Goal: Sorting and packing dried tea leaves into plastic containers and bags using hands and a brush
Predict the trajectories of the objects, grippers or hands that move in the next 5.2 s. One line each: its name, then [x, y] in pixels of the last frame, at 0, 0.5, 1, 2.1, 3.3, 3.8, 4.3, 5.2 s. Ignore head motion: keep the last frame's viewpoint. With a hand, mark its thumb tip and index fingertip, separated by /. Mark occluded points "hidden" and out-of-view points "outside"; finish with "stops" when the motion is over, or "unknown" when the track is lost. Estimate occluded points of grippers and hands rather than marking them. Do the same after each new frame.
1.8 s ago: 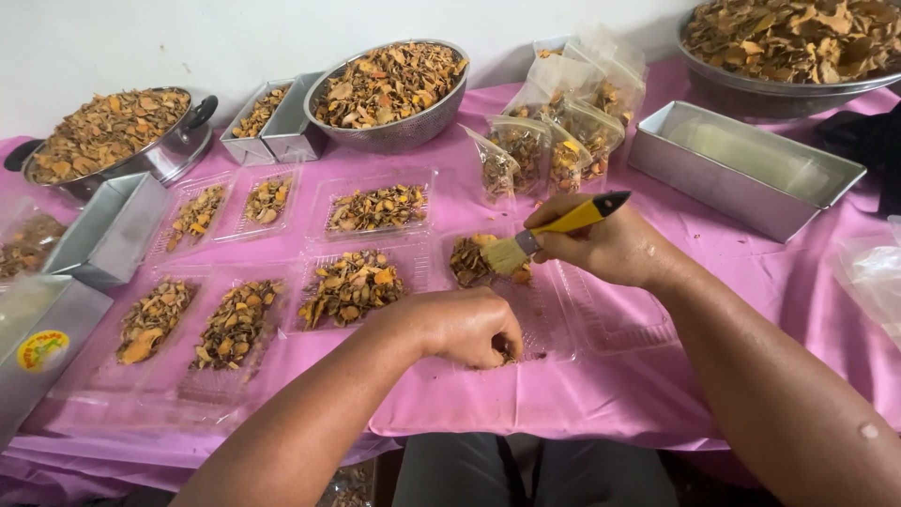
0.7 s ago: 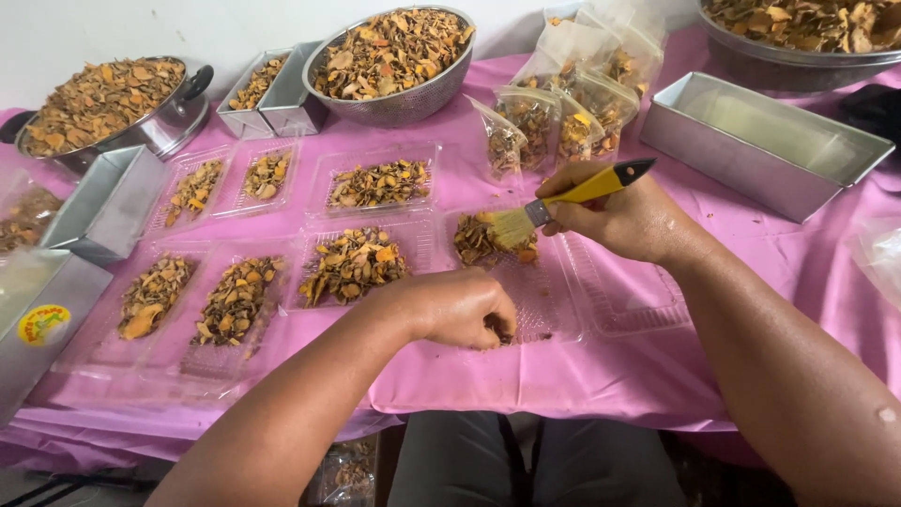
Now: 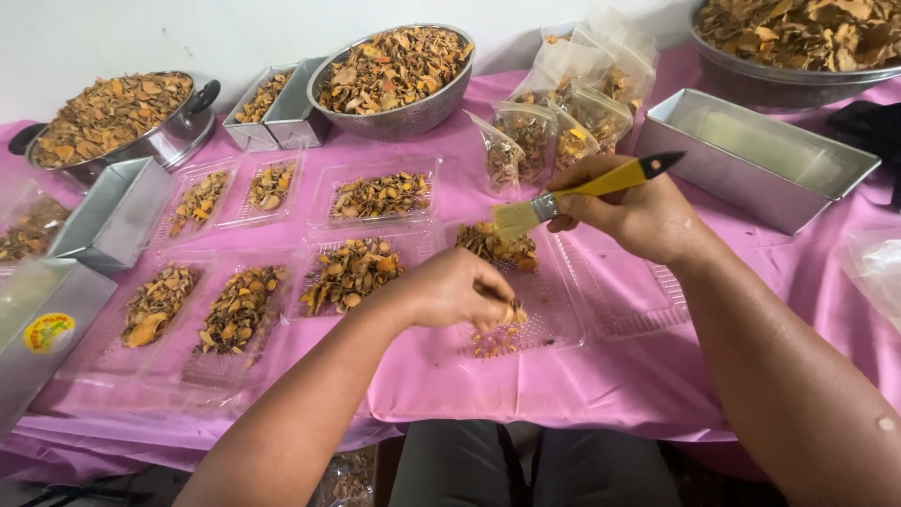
yellow-handled brush: [586, 190] [600, 184] [606, 171] [591, 193] [583, 196] stops
clear hinged plastic container: [570, 280] [570, 280] [570, 280] [590, 269] stops
small heap of dried tea leaves: [494, 246] [494, 246] [494, 246] [528, 229] stops
left hand: [503, 315]/[513, 308] [489, 250]/[491, 246] [490, 228]/[487, 220] [500, 319]/[505, 328] [494, 308]/[503, 311] [501, 328]/[509, 329] stops
right hand: [560, 209]/[552, 190] [571, 198]/[566, 182] [580, 181]/[573, 171] [579, 212]/[577, 194] [571, 210]/[569, 195] stops

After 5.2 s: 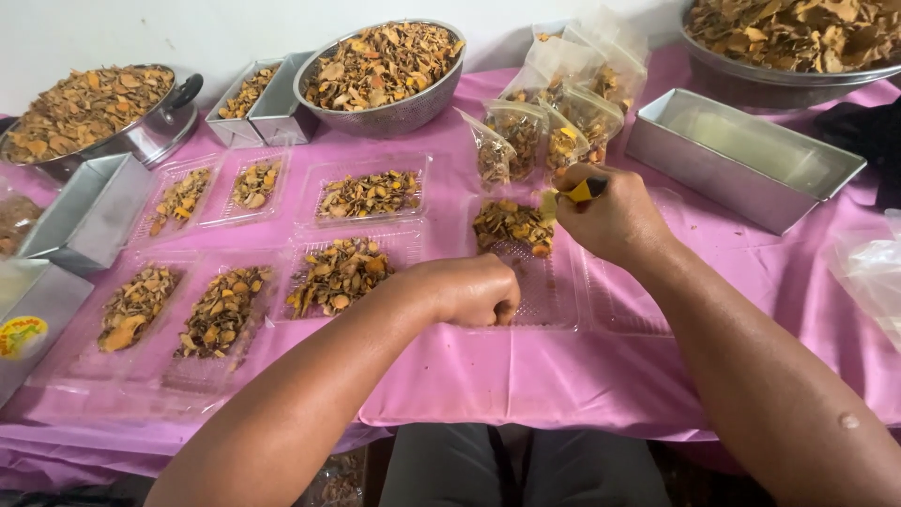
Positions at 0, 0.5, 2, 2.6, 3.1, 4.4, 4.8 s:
yellow-handled brush: [576, 194] [604, 168] [598, 178] [603, 178] [578, 207] [610, 264] [571, 267]
clear hinged plastic container: [577, 263] [577, 263] [577, 263] [577, 263] [569, 270] [550, 311] [554, 315]
small heap of dried tea leaves: [512, 227] [512, 227] [512, 227] [512, 227] [505, 236] [499, 281] [499, 281]
left hand: [491, 326]/[499, 333] [496, 276]/[507, 262] [486, 321]/[490, 329] [513, 215]/[516, 211] [478, 330]/[475, 333] [498, 415]/[513, 403] [519, 430]/[524, 421]
right hand: [567, 206]/[562, 189] [582, 179]/[568, 162] [575, 187]/[560, 173] [578, 182]/[567, 169] [548, 217]/[544, 209] [577, 277]/[576, 277] [540, 273]/[559, 304]

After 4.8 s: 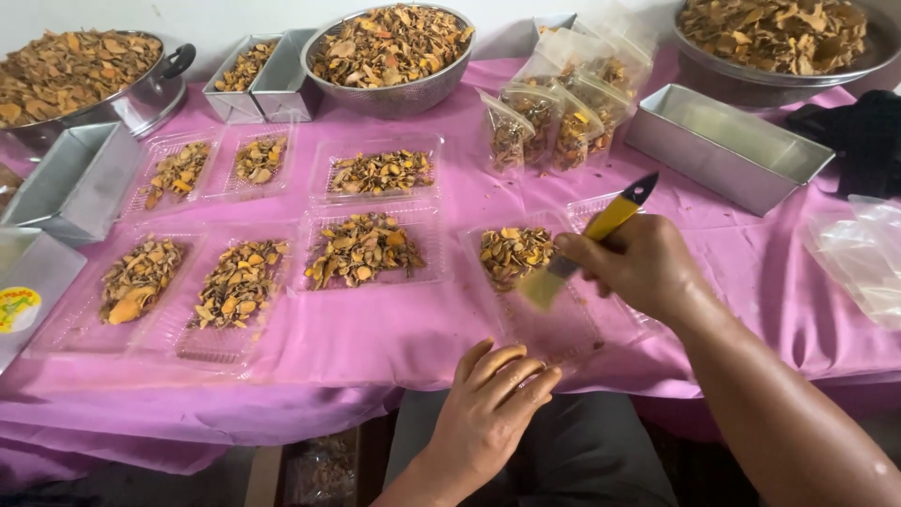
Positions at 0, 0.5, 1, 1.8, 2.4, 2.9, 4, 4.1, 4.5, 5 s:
yellow-handled brush: [591, 235] [539, 258] [584, 229] [567, 228] [616, 237] [596, 249] [699, 276] [677, 313] [518, 343] [684, 427]
clear hinged plastic container: [577, 279] [584, 276] [584, 280] [585, 276] [588, 275] [586, 274] [597, 271] [597, 271] [601, 272] [607, 322]
small heap of dried tea leaves: [515, 253] [515, 253] [515, 253] [515, 253] [515, 253] [515, 253] [515, 253] [515, 253] [550, 264] [604, 385]
left hand: [546, 384]/[553, 373] [545, 383]/[559, 376] [549, 383]/[563, 373] [545, 382]/[568, 367] [546, 380]/[565, 363] [546, 380]/[568, 365] [587, 394]/[598, 381] [537, 372]/[559, 354] [457, 382]/[469, 362] [495, 397]/[525, 378]
right hand: [563, 241]/[578, 271] [518, 269]/[534, 286] [556, 232]/[560, 250] [536, 231]/[545, 235] [578, 248]/[601, 265] [569, 258]/[590, 273] [665, 281]/[660, 262] [635, 321]/[632, 289] [522, 367]/[506, 336] [733, 503]/[671, 437]

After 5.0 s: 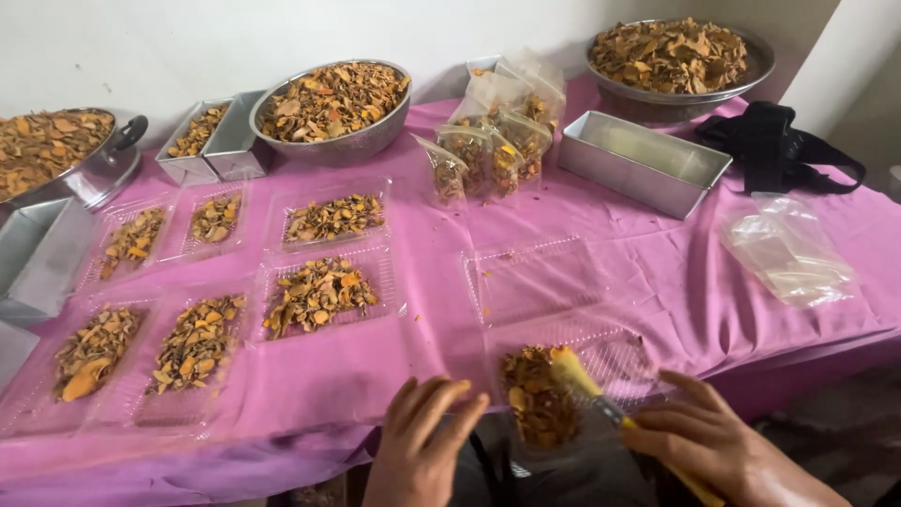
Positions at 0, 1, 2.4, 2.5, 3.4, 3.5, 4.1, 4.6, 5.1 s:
yellow-handled brush: [629, 425] [693, 260] [605, 225] [597, 219] [580, 249] [598, 250] [495, 259] [477, 293] [477, 293]
clear hinged plastic container: [552, 335] [528, 312] [519, 282] [519, 285] [521, 287] [522, 285] [523, 294] stops
small heap of dried tea leaves: [539, 394] [585, 358] [581, 314] stops
clear zip bag: [788, 251] [788, 251] [788, 251] [788, 251] [788, 251] [788, 251] [788, 251] [788, 251] [852, 118]
left hand: [456, 421]/[480, 399] [570, 388]/[583, 354] [573, 358]/[564, 320] [573, 357]/[563, 318] [576, 362]/[547, 306] [578, 363]/[545, 306] [565, 364]/[523, 320] [512, 352]/[512, 342] [558, 277]/[541, 242]
right hand: [676, 491]/[622, 437] [670, 272]/[670, 241] [602, 237]/[591, 227] [594, 230]/[582, 222] [575, 260]/[565, 268] [596, 254]/[584, 258] [516, 297]/[474, 258] [716, 221]/[730, 196] [866, 175]/[846, 153]

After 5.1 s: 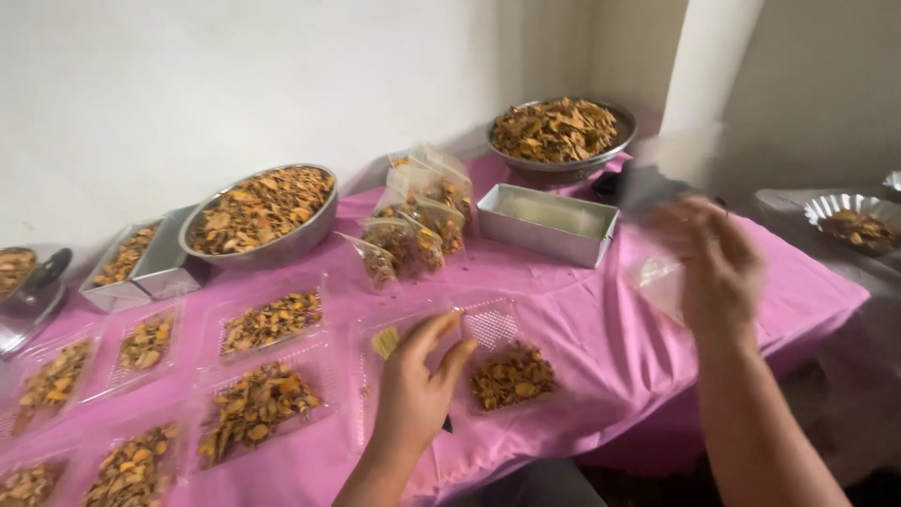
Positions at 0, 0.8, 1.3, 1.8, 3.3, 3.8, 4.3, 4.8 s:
clear zip bag: [673, 176] [674, 278] [542, 198] [544, 152] [449, 299] [450, 303] [461, 315] [484, 333]
left hand: [473, 346]/[456, 314] [433, 268]/[429, 265] [413, 278]/[415, 268] [431, 274]/[419, 247] [471, 331]/[405, 252] [508, 376]/[427, 248] [492, 363]/[475, 261] [472, 426]/[407, 278]
right hand: [695, 218]/[680, 202] [659, 260]/[665, 250] [570, 180]/[571, 173] [589, 147]/[588, 138] [489, 285]/[487, 287] [491, 300]/[485, 313] [465, 323]/[447, 300] [527, 317]/[481, 277]

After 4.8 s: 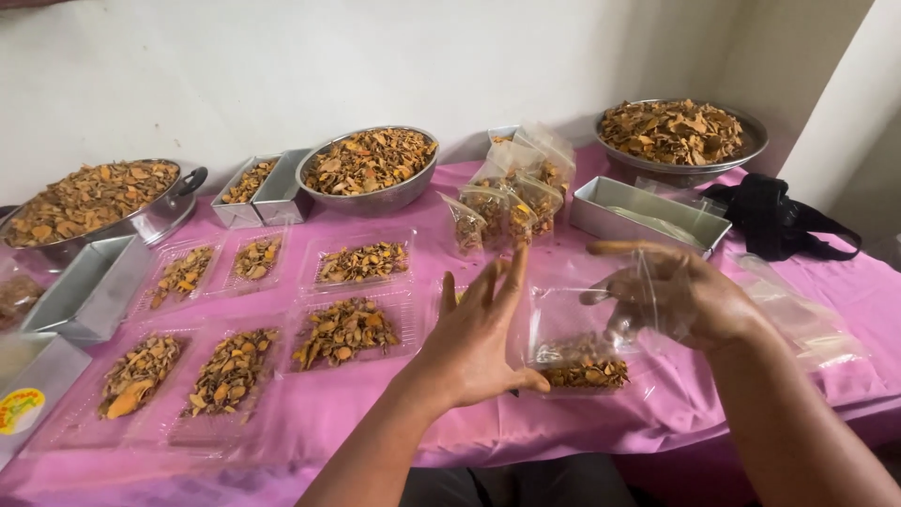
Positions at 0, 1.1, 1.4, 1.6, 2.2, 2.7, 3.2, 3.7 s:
clear zip bag: [591, 310] [508, 342] [471, 329] [434, 333] [461, 331] [473, 333] [485, 323] [541, 285]
left hand: [549, 399]/[518, 245] [564, 404]/[550, 267] [525, 366]/[516, 279] [504, 345]/[498, 274] [518, 344]/[509, 279] [530, 358]/[513, 276] [531, 330]/[535, 275] [579, 311]/[518, 231]
right hand: [631, 307]/[590, 259] [529, 334]/[518, 317] [562, 307]/[542, 291] [588, 376]/[557, 334] [570, 373]/[551, 345] [569, 338]/[555, 312] [553, 308]/[547, 283] [556, 250]/[545, 225]

